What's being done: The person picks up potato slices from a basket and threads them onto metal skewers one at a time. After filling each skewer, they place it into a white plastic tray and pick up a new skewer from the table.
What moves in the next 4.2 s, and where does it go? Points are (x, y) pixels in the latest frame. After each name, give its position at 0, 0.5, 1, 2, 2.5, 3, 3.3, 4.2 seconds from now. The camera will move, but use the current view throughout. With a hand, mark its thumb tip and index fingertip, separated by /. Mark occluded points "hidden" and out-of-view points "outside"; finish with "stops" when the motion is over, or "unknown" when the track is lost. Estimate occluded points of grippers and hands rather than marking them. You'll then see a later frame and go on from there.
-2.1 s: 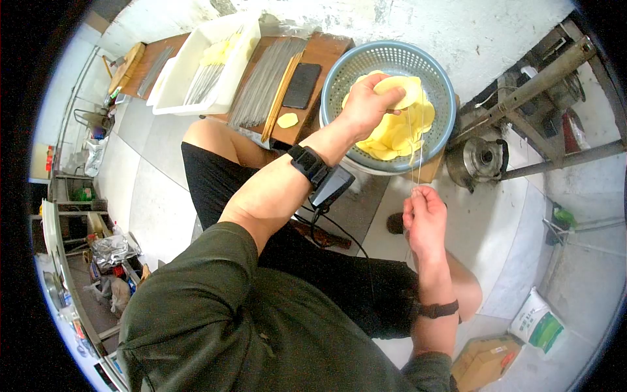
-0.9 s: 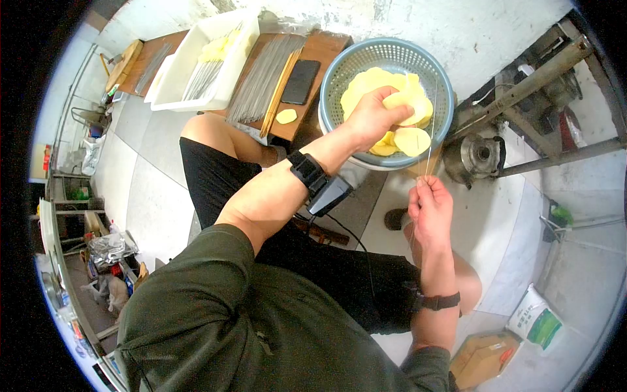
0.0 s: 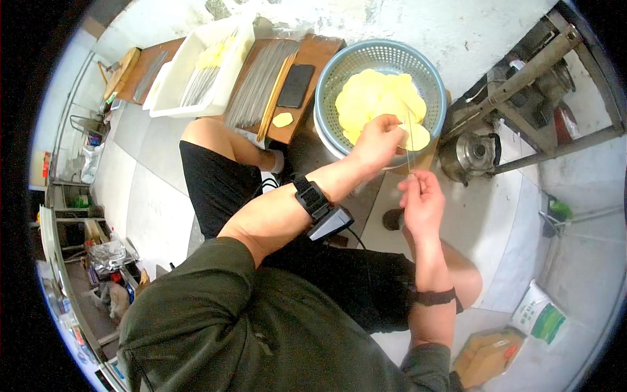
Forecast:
small yellow potato slice: (413, 136) (391, 109) (370, 82) (378, 82) (382, 85) (383, 88) (383, 87) (391, 99)
large yellow potato slice: (403, 104) (381, 85) (353, 59) (365, 55) (373, 60) (369, 62) (369, 60) (378, 71)
pair of thin metal skewers: (410, 155) (393, 143) (376, 122) (380, 124) (383, 126) (386, 127) (386, 126) (391, 134)
left hand: (405, 125)/(404, 125) (382, 92)/(384, 91) (361, 69)/(363, 65) (372, 65)/(367, 57) (374, 70)/(371, 60) (376, 72)/(378, 65) (379, 71)/(381, 63) (385, 83)/(390, 74)
right hand: (411, 174)/(409, 172) (405, 179)/(403, 177) (400, 183)/(396, 176) (400, 186)/(394, 182) (401, 184)/(394, 181) (398, 180)/(397, 175) (399, 180)/(398, 173) (404, 179)/(402, 173)

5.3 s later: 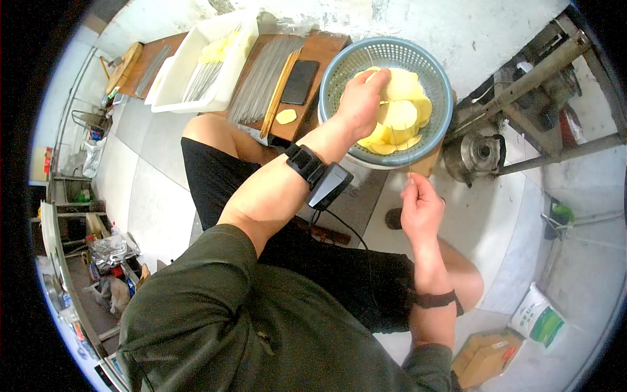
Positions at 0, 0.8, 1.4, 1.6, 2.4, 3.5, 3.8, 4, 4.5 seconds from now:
small yellow potato slice: (400, 115) (401, 115) (406, 132) (404, 140) (243, 16) hidden hidden hidden hidden
large yellow potato slice: (397, 85) (399, 84) (408, 98) (408, 108) outside hidden hidden hidden hidden
pair of thin metal skewers: (401, 144) (403, 143) (406, 157) (405, 160) (231, 44) hidden hidden hidden hidden
bunch of thin metal skewers: hidden hidden hidden hidden hidden hidden hidden (262, 67) (264, 49)
left hand: (387, 70)/(395, 73) (388, 66)/(396, 72) (398, 83)/(406, 89) (400, 93)/(407, 99) (235, 5)/(234, 7) (264, 75)/(263, 77) (263, 79)/(263, 77) (262, 79)/(260, 79) (264, 59)/(262, 66)
right hand: (410, 180)/(410, 174) (411, 179)/(410, 172) (410, 174)/(408, 169) (408, 174)/(405, 168) (379, 159)/(381, 152) (336, 147)/(341, 139) (342, 151)/(348, 142) (343, 152)/(348, 142) (351, 141)/(356, 131)

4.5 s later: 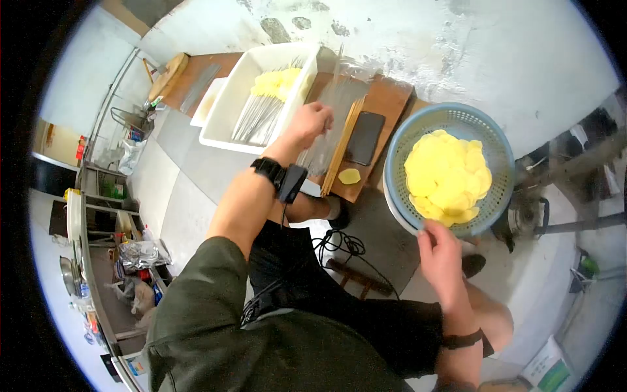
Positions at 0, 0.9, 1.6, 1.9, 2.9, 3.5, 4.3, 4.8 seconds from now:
bunch of thin metal skewers: (330, 100) (519, 233) (482, 240) (469, 235) (478, 232) (480, 233) (481, 237) (484, 242)
small yellow potato slice: hidden hidden (432, 173) (449, 184) (447, 170) (449, 170) (459, 183) (463, 189)
left hand: (330, 112)/(327, 119) (423, 187)/(416, 178) (430, 175)/(430, 171) (452, 188)/(453, 186) (453, 172)/(455, 169) (454, 176)/(455, 171) (466, 182)/(464, 175) (470, 187)/(467, 183)
right hand: (422, 231)/(428, 219) (496, 268)/(492, 264) (471, 269)/(470, 264) (459, 271)/(459, 266) (465, 272)/(463, 267) (463, 273)/(463, 268) (462, 273)/(459, 271) (463, 277)/(461, 275)

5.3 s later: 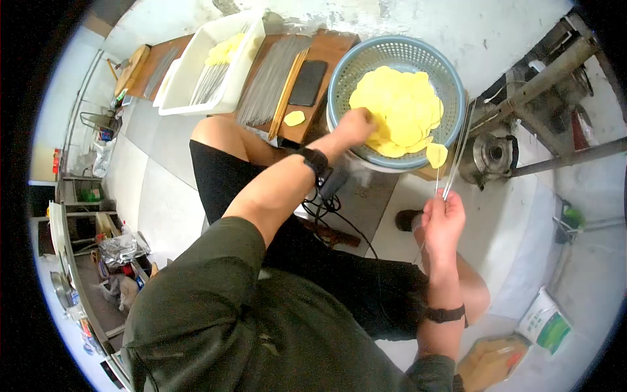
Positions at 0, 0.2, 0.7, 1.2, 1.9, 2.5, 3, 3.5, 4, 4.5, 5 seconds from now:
bunch of thin metal skewers: (458, 154) (453, 152) (446, 154) (430, 147) (430, 149) (428, 147) (433, 149) (435, 151) (442, 153) (441, 145) (418, 148)
small yellow potato slice: (436, 155) (432, 152) (426, 149) (408, 154) (410, 155) (408, 155) (411, 154) (412, 155) (417, 152) (423, 148) (416, 136)
large yellow potato slice: hidden hidden (374, 87) (381, 85) (381, 79) (379, 83) (393, 94) (400, 100) (414, 120) (417, 117) (406, 104)
left hand: (378, 123)/(369, 117) (377, 106)/(363, 97) (372, 90)/(369, 87) (384, 88)/(386, 82) (386, 83)/(389, 78) (387, 87)/(389, 82) (399, 92)/(399, 84) (405, 98)/(402, 88) (418, 122)/(415, 109) (406, 123)/(393, 115) (409, 120)/(412, 118)
right hand: (438, 192)/(435, 190) (433, 190)/(431, 189) (430, 188)/(428, 186) (419, 192)/(416, 191) (418, 195)/(416, 193) (417, 195)/(416, 192) (419, 193)/(417, 191) (421, 194)/(418, 193) (426, 191)/(424, 189) (426, 188)/(422, 185) (419, 189)/(418, 184)

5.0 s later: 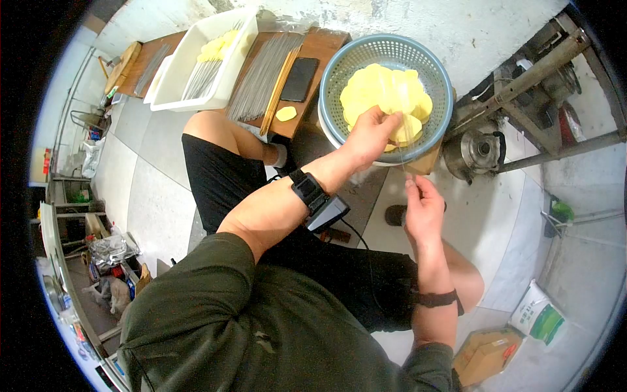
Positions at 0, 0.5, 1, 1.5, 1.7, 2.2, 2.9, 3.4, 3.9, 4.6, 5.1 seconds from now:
bunch of thin metal skewers: (409, 140) (419, 136) (422, 140) (416, 140) (415, 140) (414, 143) (416, 142) (419, 142) (424, 142) stops
pair of thin metal skewers: hidden (401, 150) (395, 131) (387, 124) (387, 124) (387, 124) (392, 126) (396, 131) (399, 135) (402, 143) (403, 148)
small yellow potato slice: (407, 128) (406, 125) (389, 87) (381, 76) (381, 75) (386, 76) (393, 80) (399, 90) (401, 94) (401, 114) (403, 121)
large yellow potato slice: (397, 98) (398, 96) (376, 61) (367, 49) (368, 49) (375, 49) (379, 53) (387, 62) (391, 65) (402, 83) (404, 91)
left hand: (400, 113)/(403, 112) (402, 111)/(404, 107) (382, 73)/(386, 69) (373, 61)/(377, 55) (373, 61)/(376, 54) (379, 64)/(380, 56) (384, 67)/(389, 60) (392, 75)/(396, 66) (395, 78)/(398, 68) (393, 66)/(399, 72) (392, 74)/(400, 79)
right hand: (409, 180)/(409, 175) (409, 180)/(407, 178) (408, 184)/(409, 183) (405, 186)/(405, 184) (405, 186)/(404, 185) (404, 186)/(403, 187) (404, 186)/(405, 185) (404, 185)/(405, 185) (406, 185)/(404, 186) (408, 184)/(409, 183) (409, 183)/(409, 181)

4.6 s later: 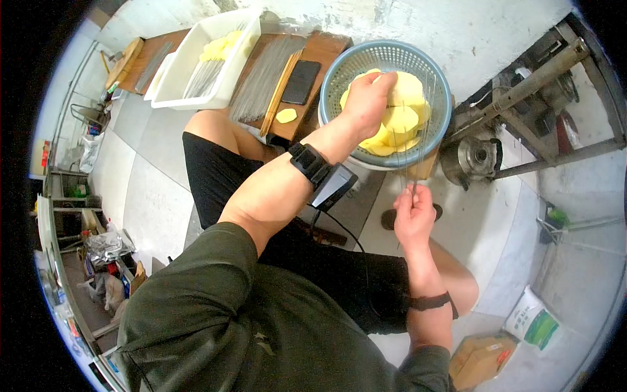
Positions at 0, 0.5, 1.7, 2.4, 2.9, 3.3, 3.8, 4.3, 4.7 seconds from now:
bunch of thin metal skewers: (422, 147) (425, 145) (381, 114) (370, 115) (397, 114) (430, 136) (412, 149) (414, 148) (403, 146)
pair of thin metal skewers: (401, 148) (401, 153) (216, 45) (219, 69) hidden hidden hidden hidden hidden
small yellow potato slice: (401, 120) (402, 127) (229, 15) (227, 51) hidden hidden hidden hidden hidden
large yellow potato slice: (403, 89) (404, 97) outside (237, 34) hidden hidden hidden hidden hidden
round yellow potato slice: hidden hidden hidden hidden hidden hidden (358, 105) (364, 85) (365, 81)
left hand: (394, 72)/(400, 78) (393, 80)/(401, 86) (219, 4)/(218, 6) (228, 25)/(219, 20) (322, 94)/(319, 91) (361, 120)/(355, 112) (360, 105)/(355, 104) (370, 84)/(373, 82) (371, 80)/(373, 79)
right hand: (405, 188)/(407, 187) (406, 188)/(407, 186) (378, 162)/(375, 161) (374, 151)/(373, 149) (394, 153)/(394, 150) (414, 172)/(415, 169) (407, 184)/(408, 182) (406, 190)/(408, 185) (404, 191)/(403, 186)

